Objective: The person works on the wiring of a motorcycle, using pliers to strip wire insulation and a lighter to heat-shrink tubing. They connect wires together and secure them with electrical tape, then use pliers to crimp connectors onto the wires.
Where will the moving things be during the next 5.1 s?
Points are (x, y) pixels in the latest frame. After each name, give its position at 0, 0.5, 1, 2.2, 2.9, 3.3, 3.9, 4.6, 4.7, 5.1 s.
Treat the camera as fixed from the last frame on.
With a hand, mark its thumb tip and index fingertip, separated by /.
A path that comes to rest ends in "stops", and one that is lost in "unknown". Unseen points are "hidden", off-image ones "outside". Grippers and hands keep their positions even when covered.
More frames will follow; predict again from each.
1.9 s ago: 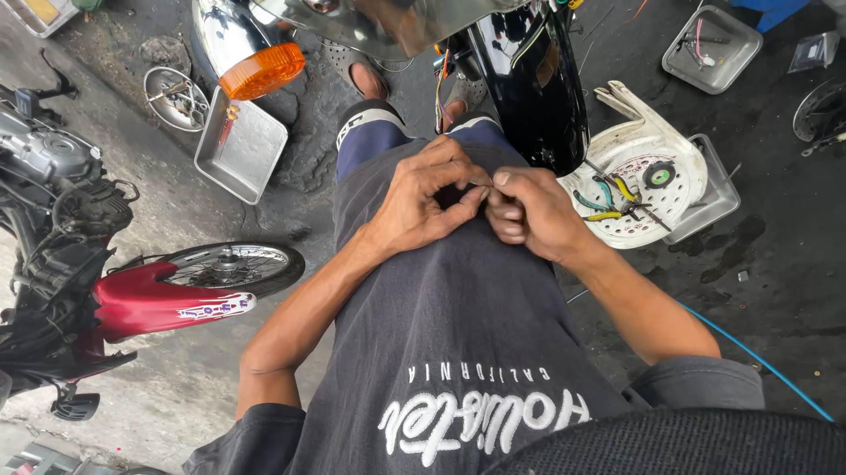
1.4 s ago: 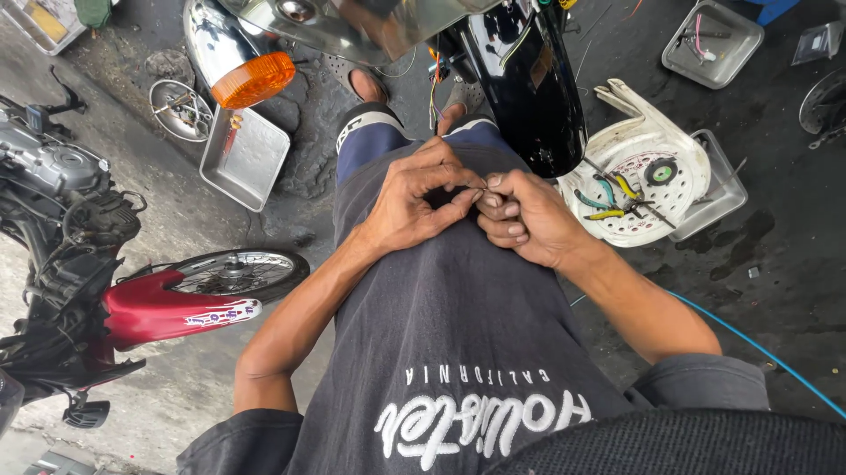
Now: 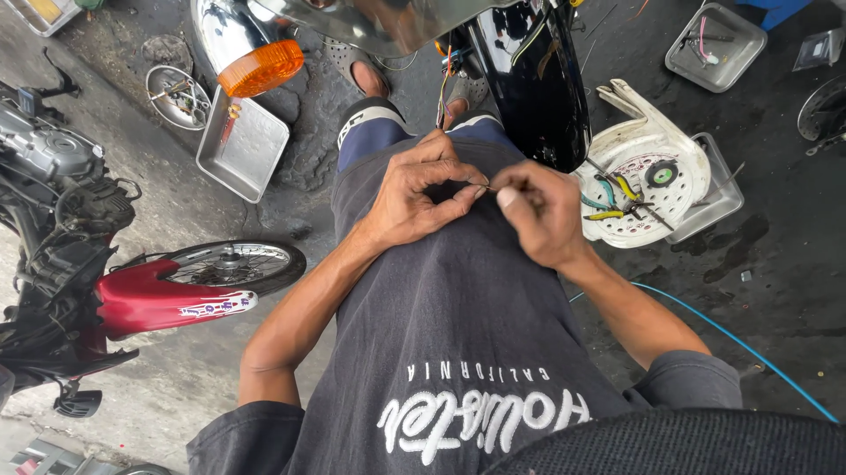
thin multicolored motorcycle wires: (478, 185) (479, 182) (481, 184) (456, 86) (485, 63) (500, 51) (495, 50) (492, 36) (491, 34) (490, 26)
left hand: (479, 196)/(483, 178) (477, 192)/(482, 178) (479, 193)/(486, 178) (464, 105)/(457, 91) outside/(516, 27) (489, 12)/(504, 33) (468, 2)/(479, 25) (463, 4)/outside (466, 8)/(473, 0) (454, 5)/(469, 7)
right hand: (508, 187)/(503, 189) (506, 181)/(499, 201) (504, 185)/(499, 198) (520, 26)/outside unknown

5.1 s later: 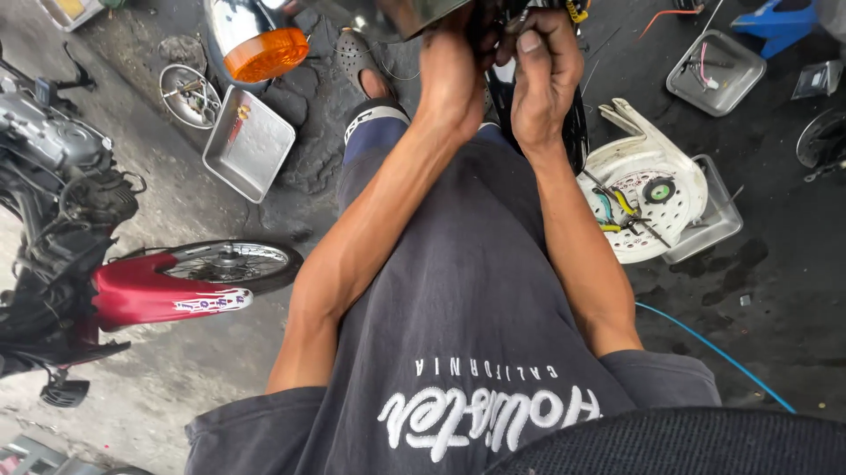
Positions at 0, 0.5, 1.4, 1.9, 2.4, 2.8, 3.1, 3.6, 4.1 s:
thin multicolored motorcycle wires: (502, 33) (474, 39) (476, 45) (474, 46) (482, 46) (487, 48) stops
left hand: (469, 13)/(484, 15) (454, 66)/(465, 34) (479, 59)/(468, 53) (480, 62)/(473, 52) (485, 68)/(481, 51) (490, 69)/(486, 54) (485, 64)/(482, 53) (485, 66)/(480, 41) (497, 70)/(496, 51)
right hand: (528, 37)/(517, 33) (516, 41)/(516, 29) (504, 53)/(508, 38) (507, 53)/(505, 42) (515, 59)/(508, 47) (510, 61)/(508, 49) (501, 63)/(505, 51) (500, 47)/(502, 37) (508, 43)/(504, 45)

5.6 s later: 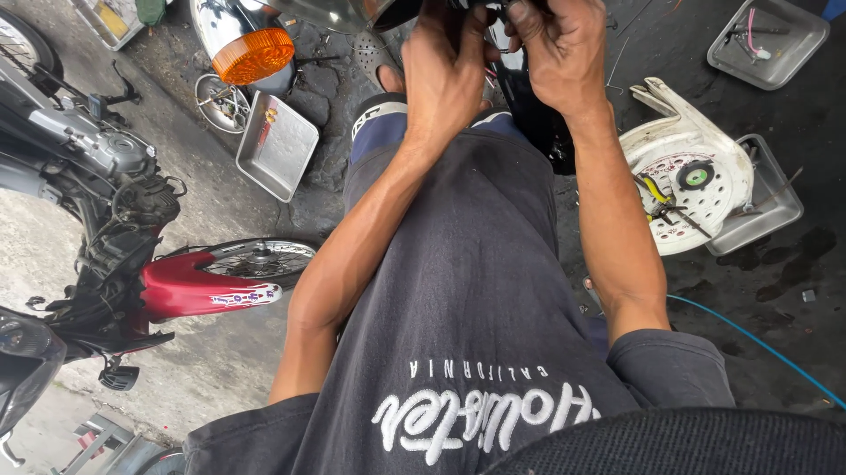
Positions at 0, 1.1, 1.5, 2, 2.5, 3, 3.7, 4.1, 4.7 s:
thin multicolored motorcycle wires: (494, 20) (483, 42) (481, 33) (483, 31) (486, 32) (485, 33) (480, 35) (475, 36) (485, 37)
left hand: (477, 11)/(478, 13) outside outside/(468, 16) (458, 0)/(472, 8) outside outside (458, 6)/(469, 6) (460, 8)/(464, 10) outside/(465, 34)

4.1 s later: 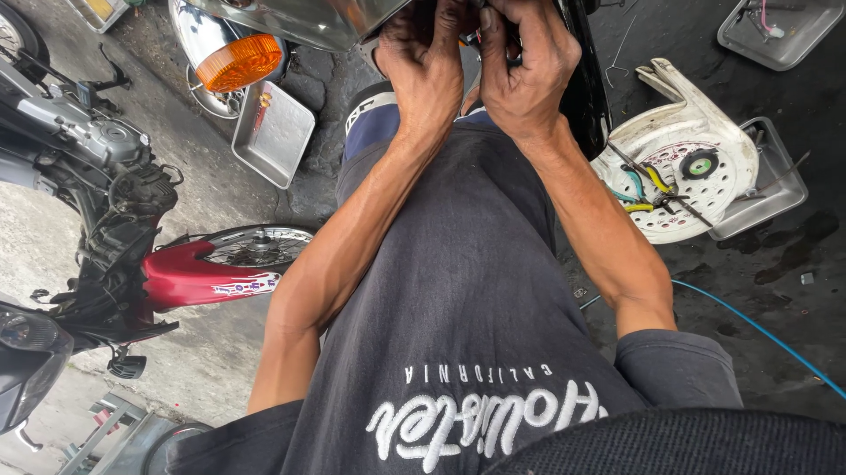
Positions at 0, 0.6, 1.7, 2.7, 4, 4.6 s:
thin multicolored motorcycle wires: (472, 33) (482, 35) (484, 36) (502, 36) (457, 39) (458, 55)
left hand: (455, 3)/(460, 3) outside/(461, 28) (459, 6)/(482, 22) (488, 17)/(489, 20) (467, 73)/(447, 22) (441, 32)/(449, 16)
right hand: (487, 8)/(489, 3) (498, 13)/(505, 0) (505, 5)/(502, 10) (509, 21)/(506, 8) outside (490, 18)/outside

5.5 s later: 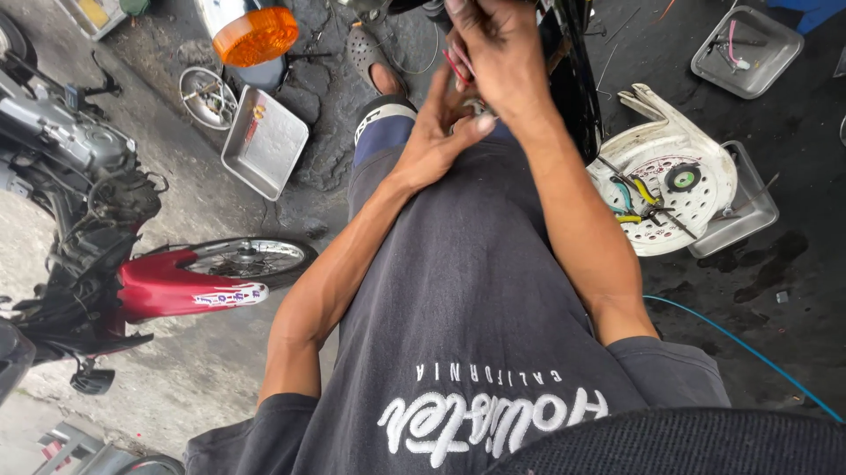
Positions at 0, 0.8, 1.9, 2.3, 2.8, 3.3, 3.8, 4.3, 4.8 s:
thin multicolored motorcycle wires: (461, 69) (407, 66) (427, 60) (437, 61) (451, 64) (456, 58) (458, 56) (460, 58) (455, 68)
blue relay with red and pink leads: (460, 66) (402, 89) (424, 93) (434, 136) (448, 154) (457, 151) (461, 140) stops
left hand: (480, 101)/(473, 56) (411, 112)/(401, 70) (420, 103)/(429, 77) (434, 111)/(450, 86) (456, 123)/(451, 73) (460, 118)/(445, 63) (464, 116)/(449, 63) (459, 117)/(451, 77) (458, 116)/(446, 78)
right hand: outside/(444, 23) outside outside/(456, 7) outside/(461, 16) outside outside outside outside (457, 37)/(460, 11)

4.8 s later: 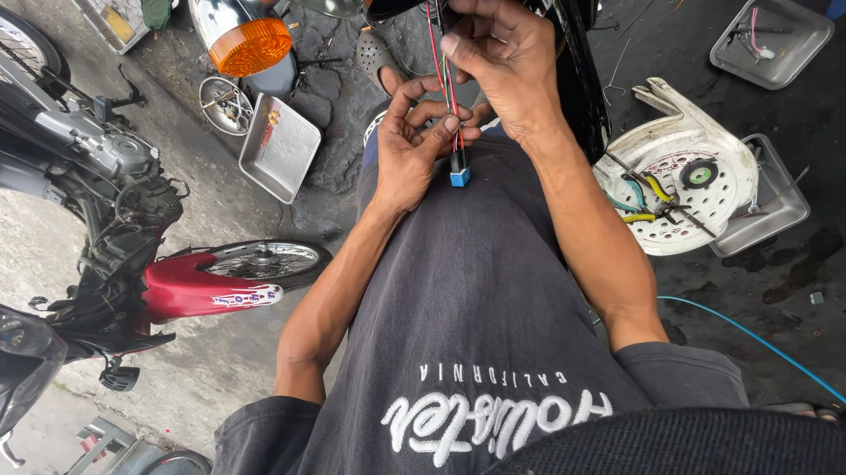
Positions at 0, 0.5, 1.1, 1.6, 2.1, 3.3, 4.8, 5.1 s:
thin multicolored motorcycle wires: (447, 73) (444, 73) (446, 71) (444, 71) (446, 78) (434, 66) (424, 59) (434, 55)
blue relay with red and pink leads: (457, 145) (459, 148) (456, 144) (453, 145) (455, 137) (448, 140) (432, 143) (442, 129)
left hand: (452, 119)/(440, 83) (455, 119)/(438, 76) (456, 113)/(438, 70) (453, 112)/(437, 69) (438, 101)/(443, 63) (446, 102)/(440, 65) (429, 81)/(447, 76) (425, 52)/(442, 48)
right hand: (446, 42)/(449, 18) (435, 41)/(438, 22) (438, 42)/(443, 2) (447, 54)/(445, 23) (455, 49)/(454, 34) (452, 60)/(447, 29) (420, 11)/(422, 20) (428, 6)/(429, 15)

